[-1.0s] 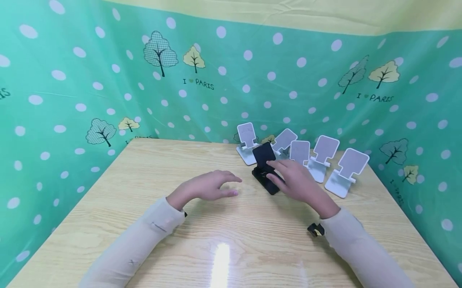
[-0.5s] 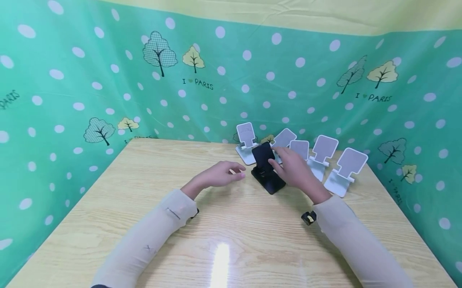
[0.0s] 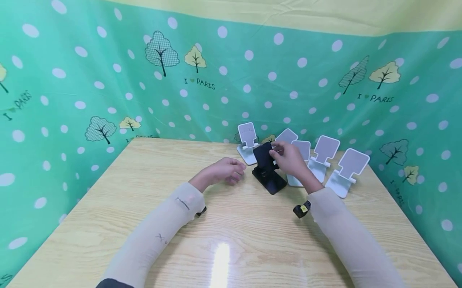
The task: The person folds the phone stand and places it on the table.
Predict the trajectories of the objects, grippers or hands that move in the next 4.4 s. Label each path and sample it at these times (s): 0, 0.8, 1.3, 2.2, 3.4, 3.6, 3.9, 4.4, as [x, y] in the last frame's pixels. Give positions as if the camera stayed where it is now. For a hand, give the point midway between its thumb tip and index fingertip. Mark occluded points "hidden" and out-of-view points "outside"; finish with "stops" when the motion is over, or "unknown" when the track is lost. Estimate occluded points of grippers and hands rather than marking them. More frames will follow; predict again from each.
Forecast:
black folding phone stand: [268, 168] [260, 162] [253, 153] [247, 145] [243, 140] stops
left hand: [242, 169] [242, 164] [242, 156] [238, 149] [233, 145] stops
right hand: [269, 147] [265, 143] [260, 134] [253, 126] [249, 120] stops

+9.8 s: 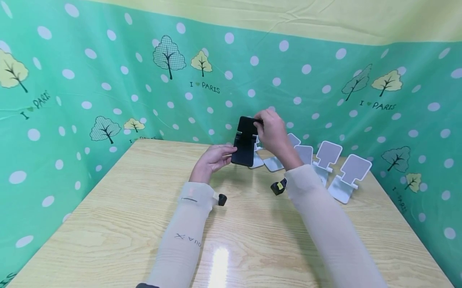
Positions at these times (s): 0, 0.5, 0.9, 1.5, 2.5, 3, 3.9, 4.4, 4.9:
black folding phone stand: [245, 142] [245, 143] [243, 143] [241, 145] [238, 146] [235, 144] [233, 141] stops
left hand: [233, 148] [232, 148] [231, 146] [229, 146] [227, 144] [224, 141] [221, 138] stops
right hand: [253, 121] [254, 123] [249, 126] [248, 133] [244, 141] [242, 143] [238, 148] [236, 150] [235, 152]

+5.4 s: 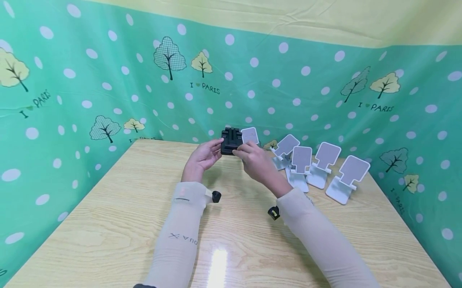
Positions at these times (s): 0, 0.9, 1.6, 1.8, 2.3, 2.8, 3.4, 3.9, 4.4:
black folding phone stand: [231, 142] [232, 143] [228, 150] [224, 151] [208, 156] [186, 156] [174, 160] [168, 162] [166, 163]
white folding phone stand: [300, 170] [300, 170] [298, 170] [298, 169] [299, 169] [298, 169] [296, 170] [292, 170] [284, 172]
left hand: [220, 139] [220, 141] [215, 148] [212, 149] [196, 152] [174, 151] [162, 156] [151, 159] [148, 160]
right hand: [234, 154] [269, 149] [298, 145] [299, 147] [300, 149] [303, 151] [301, 152] [298, 153] [290, 153]

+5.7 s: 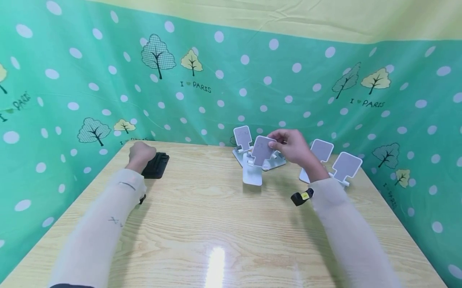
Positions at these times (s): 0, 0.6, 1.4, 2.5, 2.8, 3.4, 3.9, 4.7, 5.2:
white folding phone stand: [256, 161] [247, 157] [240, 155] [244, 146] [245, 146] [245, 146] [243, 147] [239, 149] [237, 151]
left hand: [145, 154] [169, 149] [217, 153] [232, 153] [233, 153] [234, 153] [233, 153] [230, 152] [228, 150]
right hand: [267, 143] [259, 138] [251, 137] [252, 126] [252, 125] [251, 125] [250, 128] [246, 136] [243, 140]

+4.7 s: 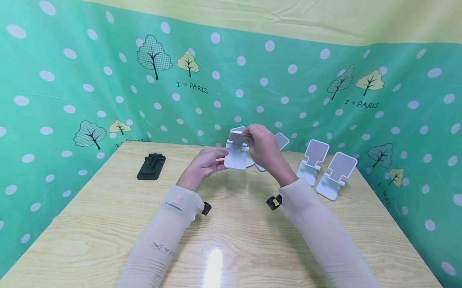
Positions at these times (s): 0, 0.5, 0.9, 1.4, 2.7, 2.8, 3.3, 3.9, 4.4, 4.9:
white folding phone stand: [236, 150] [234, 152] [234, 151] [231, 151] [229, 150] [229, 150] [229, 151] [229, 151] [228, 152] [224, 156]
left hand: [227, 152] [225, 151] [225, 150] [221, 148] [219, 146] [219, 146] [219, 147] [219, 148] [218, 150] [214, 154]
right hand: [243, 137] [240, 141] [238, 143] [234, 149] [231, 159] [231, 160] [231, 162] [230, 163] [242, 156] [274, 151]

